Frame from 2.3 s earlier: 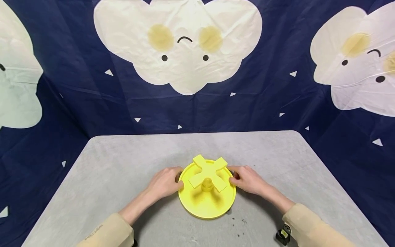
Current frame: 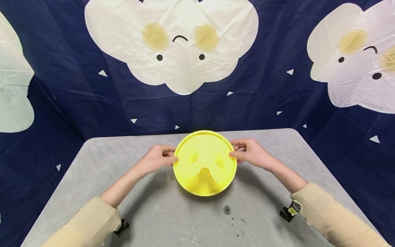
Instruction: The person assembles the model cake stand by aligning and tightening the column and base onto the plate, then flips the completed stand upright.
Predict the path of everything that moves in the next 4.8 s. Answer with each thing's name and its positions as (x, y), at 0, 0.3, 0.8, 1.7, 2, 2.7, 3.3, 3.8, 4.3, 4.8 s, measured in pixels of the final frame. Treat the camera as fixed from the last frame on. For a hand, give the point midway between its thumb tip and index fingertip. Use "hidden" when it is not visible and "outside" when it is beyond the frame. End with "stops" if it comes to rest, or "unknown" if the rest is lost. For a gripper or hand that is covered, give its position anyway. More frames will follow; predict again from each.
left hand: (173, 156) (173, 154) (173, 152) (172, 152) (173, 153) (174, 158) (173, 161) (171, 161) (172, 164) unknown
right hand: (223, 151) (223, 149) (224, 147) (225, 149) (225, 151) (226, 158) (225, 159) stops

